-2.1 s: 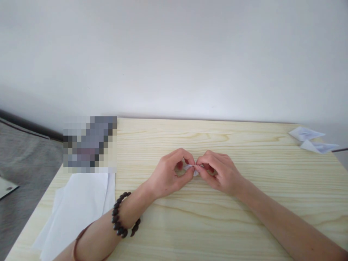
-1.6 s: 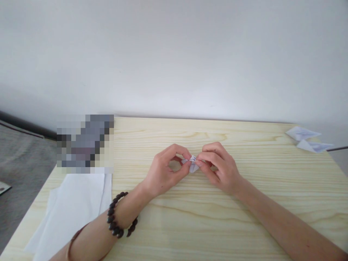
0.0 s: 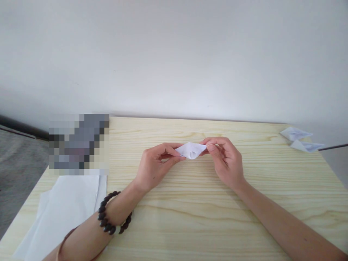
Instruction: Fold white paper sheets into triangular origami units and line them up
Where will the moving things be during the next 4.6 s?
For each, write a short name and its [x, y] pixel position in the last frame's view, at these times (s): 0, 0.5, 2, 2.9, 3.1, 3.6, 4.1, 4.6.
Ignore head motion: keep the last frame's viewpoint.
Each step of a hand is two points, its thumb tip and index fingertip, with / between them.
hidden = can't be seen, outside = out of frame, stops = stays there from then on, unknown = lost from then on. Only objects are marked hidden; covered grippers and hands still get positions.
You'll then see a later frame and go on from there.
white origami paper boat: [191, 150] [189, 155] [184, 159] [185, 163] [186, 163] [186, 162] [187, 157] [187, 157]
left hand: [185, 157]/[180, 159] [184, 163]/[188, 159] [187, 166]/[186, 157] [183, 162]/[185, 161] [183, 162]/[186, 161] [184, 161]/[186, 161] [180, 160]/[183, 160] [185, 166]/[178, 166]
right hand: [208, 147]/[206, 147] [202, 154]/[200, 153] [196, 157]/[193, 157] [194, 162]/[191, 164] [192, 168]/[191, 164] [189, 169]/[190, 162] [195, 160]/[194, 156] [198, 157]/[200, 154]

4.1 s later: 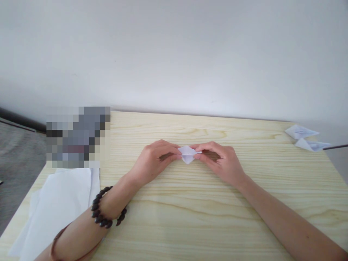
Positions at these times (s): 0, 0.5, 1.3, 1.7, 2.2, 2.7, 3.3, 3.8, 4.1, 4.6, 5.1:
white origami paper boat: [188, 154] [188, 154] [192, 157] [191, 155] [190, 157] [190, 154] [192, 150] [188, 157] [189, 161] [190, 158] [191, 158]
left hand: [181, 156]/[183, 157] [185, 162]/[178, 162] [183, 160]/[178, 164] [186, 158]/[179, 157] [188, 160]/[188, 160] [186, 154]/[187, 163] [187, 160]/[187, 154] [187, 161]/[189, 158] [186, 163]/[189, 164] [188, 158]/[184, 165] [188, 157]/[166, 172]
right hand: [196, 157]/[195, 153] [199, 154]/[201, 150] [194, 164]/[198, 157] [195, 158]/[201, 158] [194, 160]/[196, 161] [201, 150]/[194, 152] [199, 150]/[198, 145] [196, 159]/[191, 159] [195, 163]/[190, 164] [196, 155]/[193, 157] [197, 153]/[195, 155]

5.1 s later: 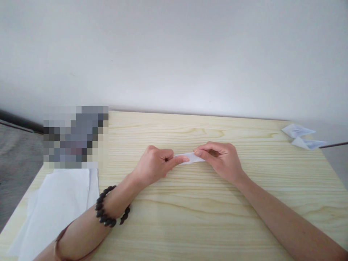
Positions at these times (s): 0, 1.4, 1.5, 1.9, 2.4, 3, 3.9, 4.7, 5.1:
white origami paper boat: [190, 157] [186, 155] [186, 154] [185, 155] [185, 154] [187, 158] [187, 155] [184, 148] [185, 149]
left hand: [186, 157]/[165, 171] [185, 158]/[184, 160] [184, 156]/[180, 164] [181, 152]/[180, 158] [178, 153]/[181, 150] [182, 161]/[185, 155] [180, 157]/[179, 157] [174, 149]/[176, 148] [175, 152]/[176, 154]
right hand: [195, 152]/[194, 154] [193, 158]/[191, 161] [194, 157]/[193, 161] [196, 157]/[191, 156] [194, 158]/[190, 159] [194, 161]/[191, 158] [191, 158]/[191, 156] [196, 152]/[192, 153] [194, 154]/[194, 155]

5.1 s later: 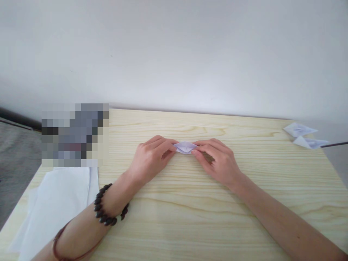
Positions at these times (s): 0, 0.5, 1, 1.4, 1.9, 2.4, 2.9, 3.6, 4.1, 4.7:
white origami paper boat: [185, 148] [187, 154] [187, 154] [188, 155] [190, 155] [190, 156] [190, 145] [185, 143] [188, 149] [187, 150]
left hand: [176, 150]/[176, 153] [181, 155]/[182, 152] [180, 153]/[182, 151] [184, 155]/[185, 150] [187, 157]/[187, 153] [187, 159]/[187, 153] [186, 152]/[185, 141] [176, 142]/[177, 138] [179, 148]/[182, 145] [178, 148]/[180, 149]
right hand: [195, 153]/[194, 153] [193, 157]/[190, 152] [192, 156]/[189, 152] [191, 159]/[188, 153] [195, 155]/[189, 151] [191, 158]/[189, 152] [198, 146]/[198, 141] [199, 146]/[196, 144] [196, 149]/[196, 148] [194, 151]/[194, 150]

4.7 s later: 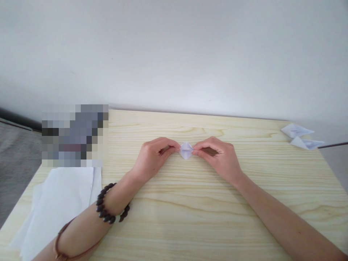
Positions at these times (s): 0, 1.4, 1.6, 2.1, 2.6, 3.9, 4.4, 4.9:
white origami paper boat: [186, 150] [187, 150] [188, 146] [252, 142] [304, 149] hidden hidden hidden
white paper sheet: [62, 205] [62, 205] [62, 205] [62, 205] [62, 205] [62, 205] [66, 198] [69, 205]
left hand: [177, 148]/[180, 149] [177, 149]/[182, 142] [176, 145]/[178, 137] [201, 152]/[204, 147] [201, 152]/[204, 148] [93, 218]/[81, 192] [100, 223]/[83, 192] [71, 224]/[73, 197]
right hand: [194, 151]/[193, 150] [198, 147]/[195, 145] [202, 144]/[198, 144] [276, 151]/[270, 152] [338, 158]/[328, 158] [180, 153]/[174, 151] stops

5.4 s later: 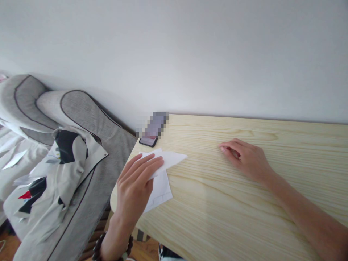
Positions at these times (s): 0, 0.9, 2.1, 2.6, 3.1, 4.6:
white paper sheet: [162, 161] [227, 137] [229, 137] [231, 134] [229, 129] [226, 141]
left hand: [152, 170]/[164, 163] [216, 135]/[214, 135] [216, 133]/[210, 132] [217, 135]/[217, 142] [219, 133]/[221, 134] [215, 129]/[216, 133]
right hand: [225, 148]/[220, 148] [239, 136]/[234, 135] [245, 136]/[239, 133] [241, 140]/[234, 138] [254, 127]/[251, 129] [247, 142]/[231, 141]

